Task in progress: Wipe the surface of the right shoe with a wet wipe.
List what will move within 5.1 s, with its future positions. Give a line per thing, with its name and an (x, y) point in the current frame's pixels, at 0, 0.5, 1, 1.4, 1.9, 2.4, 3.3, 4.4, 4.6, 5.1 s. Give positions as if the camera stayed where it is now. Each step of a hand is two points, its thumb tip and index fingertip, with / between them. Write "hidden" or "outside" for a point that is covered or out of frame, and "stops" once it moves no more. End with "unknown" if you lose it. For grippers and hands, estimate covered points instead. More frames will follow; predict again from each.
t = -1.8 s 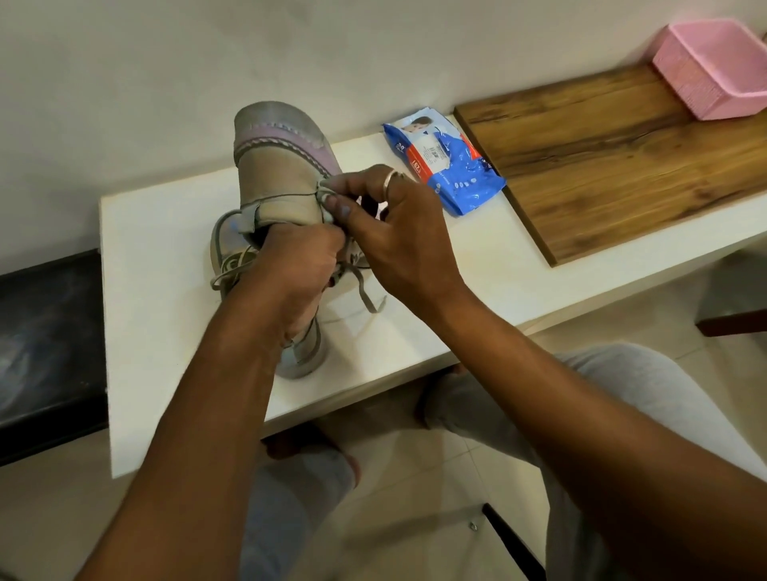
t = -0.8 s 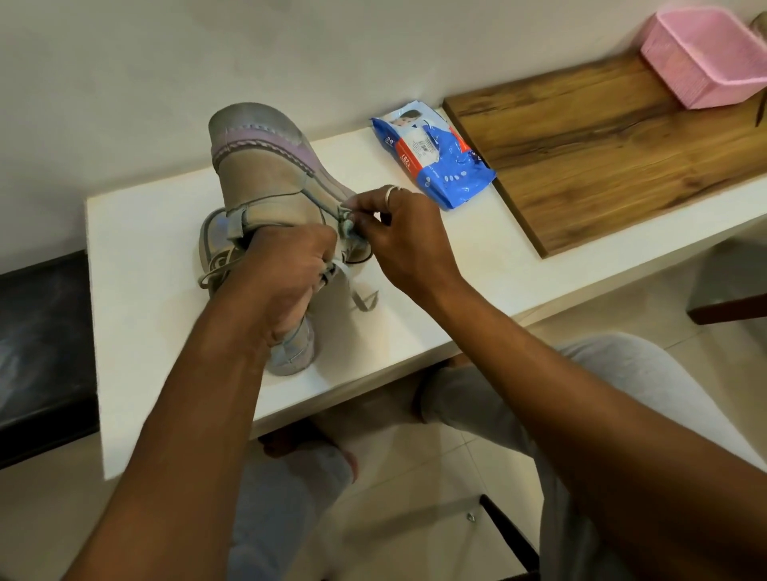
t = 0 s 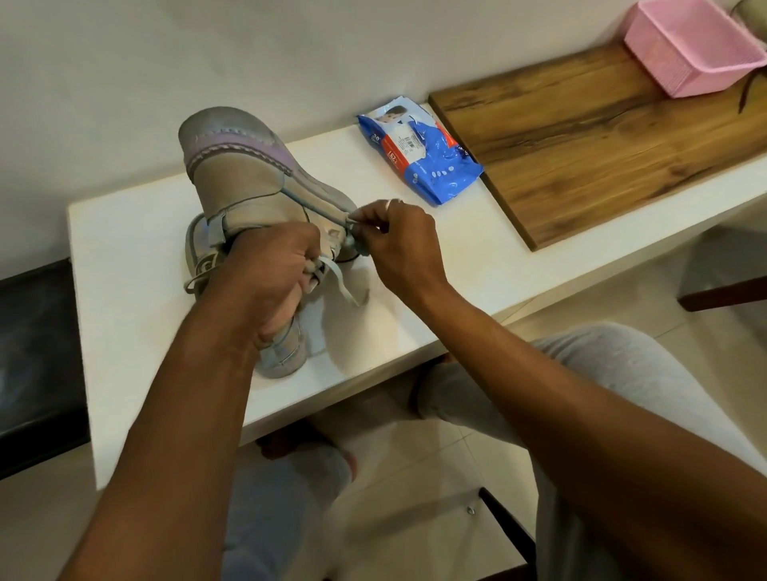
beige lace-up sneaker: (264, 189) (265, 191) (250, 194) (243, 195) (238, 200) (256, 191) (285, 193) (335, 184) (370, 194) (348, 234)
crumpled wet wipe: (352, 232) (353, 234) (335, 228) (302, 222) (307, 241) (291, 191) (333, 198) (340, 141) (343, 105) (329, 206)
left hand: (319, 249)/(296, 249) (319, 248)/(303, 266) (311, 251)/(286, 256) (314, 271)/(312, 241) (303, 273)/(313, 226) (342, 244)/(331, 242) (362, 243)/(350, 256) (361, 181)/(357, 157) (379, 216)/(381, 191) (298, 158)/(339, 204)
right hand: (359, 224)/(349, 217) (365, 230)/(352, 220) (350, 226)/(337, 216) (318, 219)/(306, 206) (328, 238)/(315, 226) (312, 186)/(291, 170) (344, 187)/(322, 172) (353, 112)/(340, 102) (358, 83)/(333, 79) (337, 189)/(311, 179)

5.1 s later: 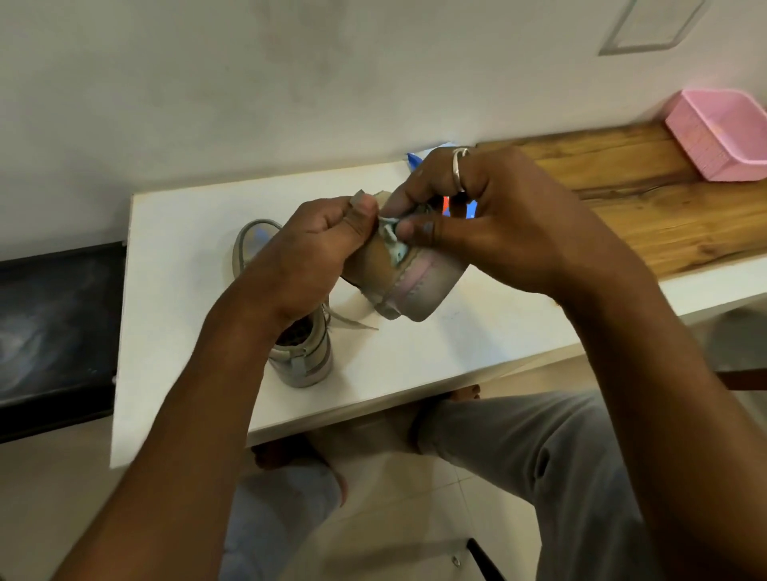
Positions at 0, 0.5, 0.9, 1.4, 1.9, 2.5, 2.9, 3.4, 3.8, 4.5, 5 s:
beige lace-up sneaker: (401, 266) (362, 270) (364, 269) (373, 281) (363, 284) (353, 284) (406, 290) (387, 265) (384, 263) stops
crumpled wet wipe: (393, 240) (389, 250) (386, 240) (395, 242) (395, 265) (398, 273) (434, 254) (427, 286) (415, 258) (373, 222) (369, 218)
left hand: (369, 193)/(400, 239) (344, 188)/(321, 250) (343, 179)/(328, 249) (348, 185)/(330, 257) (342, 191)/(309, 258) (333, 189)/(300, 256) (440, 289)/(413, 275) (433, 314)/(407, 303) (428, 318)/(418, 292) (425, 309)/(419, 277) (430, 310)/(419, 276)
right hand: (402, 226)/(382, 214) (395, 244)/(385, 232) (388, 233)/(377, 222) (396, 229)/(385, 220) (399, 255)/(389, 246) (401, 263)/(390, 256) (438, 242)/(432, 237) (431, 276)/(423, 273) (413, 251)/(409, 250) (373, 215)/(368, 216) (368, 207)/(363, 209)

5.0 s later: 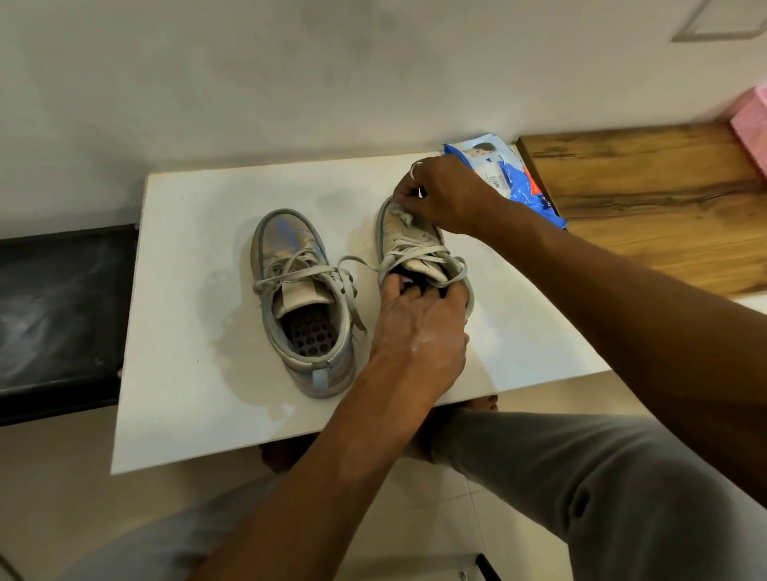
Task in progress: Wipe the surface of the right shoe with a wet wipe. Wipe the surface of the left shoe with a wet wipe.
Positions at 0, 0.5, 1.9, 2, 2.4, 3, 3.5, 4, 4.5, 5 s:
beige lace-up sneaker: (421, 261) (420, 263) (418, 260) (419, 260) (423, 261) (422, 260) (417, 261) (421, 299) stops
beige lace-up sneaker: (303, 301) (303, 301) (303, 301) (303, 301) (303, 301) (303, 301) (303, 301) (303, 301) (301, 300) (274, 257)
crumpled wet wipe: (404, 213) (392, 214) (414, 212) (409, 213) (384, 208) (393, 202) (450, 246) (436, 218) (338, 283) (361, 247)
left hand: (469, 322)/(459, 282) (476, 320)/(456, 287) (481, 316)/(459, 283) (481, 316)/(459, 280) (482, 312)/(458, 276) (480, 309)/(456, 281) (482, 310)/(457, 278) (429, 292)/(440, 286) (306, 277)/(317, 263) (258, 234)/(276, 225)
right hand: (404, 201)/(398, 202) (403, 205)/(387, 210) (425, 204)/(415, 202) (420, 204)/(411, 200) (398, 201)/(379, 199) (416, 196)/(388, 196) (454, 253)/(448, 253) (449, 203)/(432, 182) (355, 274)/(327, 264) (391, 236)/(363, 240)

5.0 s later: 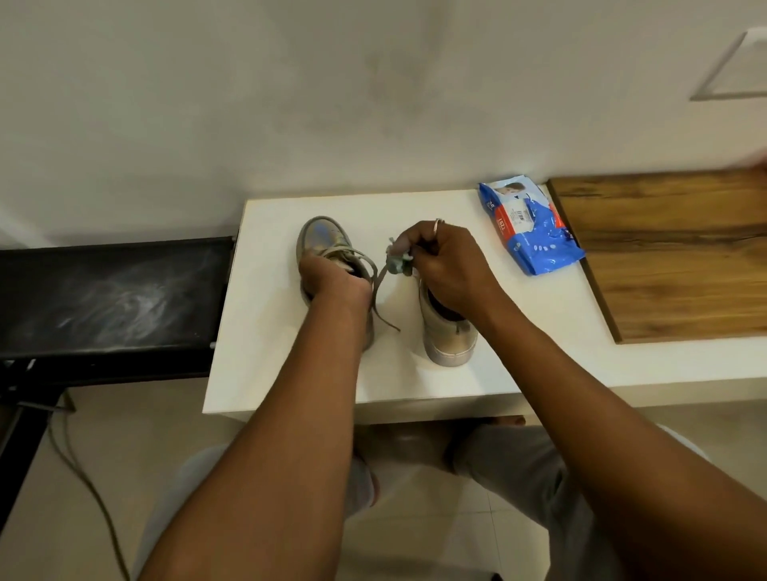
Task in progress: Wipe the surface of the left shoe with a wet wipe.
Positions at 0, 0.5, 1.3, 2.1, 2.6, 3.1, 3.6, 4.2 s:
beige lace-up sneaker: (333, 264) (342, 307) (350, 318) (353, 313) stops
crumpled wet wipe: (398, 258) (377, 265) (354, 273) (348, 264) (354, 283) (353, 269) (351, 278) (355, 268)
left hand: (324, 245)/(338, 240) (333, 300)/(343, 292) (310, 296)/(343, 291) (315, 295)/(344, 286) stops
right hand: (421, 251)/(400, 252) (381, 260)/(373, 255) (351, 275)/(354, 275) (342, 261)/(345, 262) (352, 278)/(351, 277) (348, 264)/(353, 263) (347, 279)/(349, 277) (351, 262)/(354, 263)

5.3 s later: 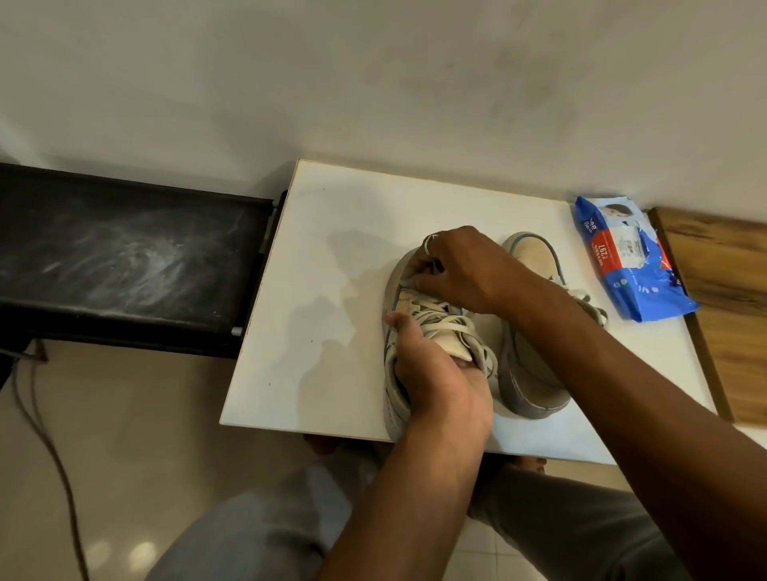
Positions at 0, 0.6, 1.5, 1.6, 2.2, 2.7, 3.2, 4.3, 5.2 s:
beige lace-up sneaker: (435, 331) (434, 331) (435, 331) (435, 331) (436, 330) (435, 330) (437, 330) (431, 328) (407, 317)
crumpled wet wipe: (409, 281) (432, 268) (432, 271) (432, 273) (425, 269) (423, 282) (433, 283) (462, 272) (449, 288)
left hand: (397, 306)/(430, 293) (397, 304)/(427, 292) (398, 301)/(426, 291) (396, 303)/(425, 291) (400, 304)/(432, 292) (398, 303)/(428, 290) (400, 302)/(429, 290) (397, 299)/(424, 290) (480, 289)/(452, 311)
right hand: (411, 277)/(409, 276) (430, 261)/(431, 263) (433, 267)/(432, 266) (429, 266)/(430, 265) (426, 264)/(416, 261) (430, 277)/(433, 277) (434, 281)/(434, 280) (461, 258)/(460, 262) (454, 296)/(449, 298)

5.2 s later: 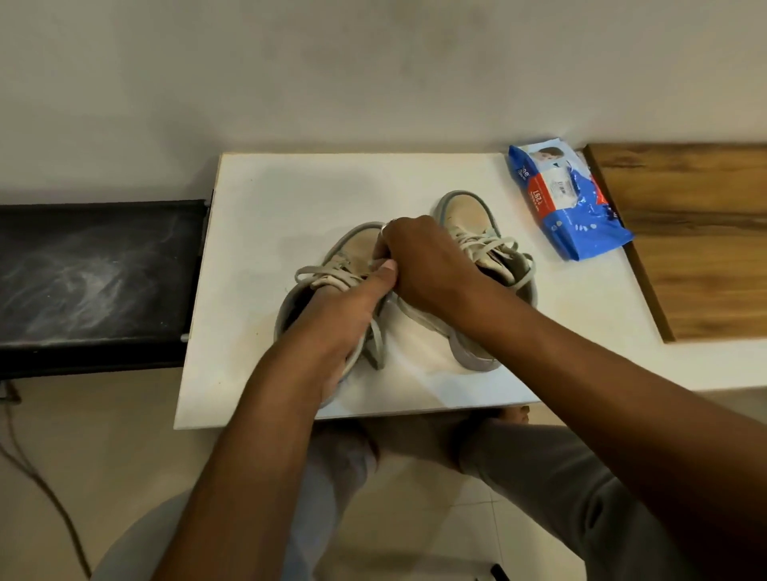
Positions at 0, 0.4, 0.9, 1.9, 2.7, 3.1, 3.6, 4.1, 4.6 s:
beige lace-up sneaker: (336, 294) (342, 294) (343, 295) (345, 293) (353, 293) (351, 292) stops
crumpled wet wipe: (384, 259) (379, 267) (373, 247) (340, 282) (346, 272) (342, 285) (371, 247) (356, 250) (359, 257)
left hand: (396, 254)/(385, 280) (409, 291)/(368, 298) (334, 309)/(320, 297) (316, 321)/(349, 265) (320, 327)/(353, 275) (326, 317)/(350, 266) (344, 273)/(354, 261) (344, 284)/(347, 267) (351, 289)/(353, 267)
right hand: (388, 265)/(385, 268) (382, 263)/(386, 270) (383, 243)/(372, 239) (350, 280)/(334, 272) (355, 269)/(341, 261) (352, 280)/(336, 273) (377, 238)/(364, 233) (364, 243)/(350, 240) (361, 249)/(354, 248)

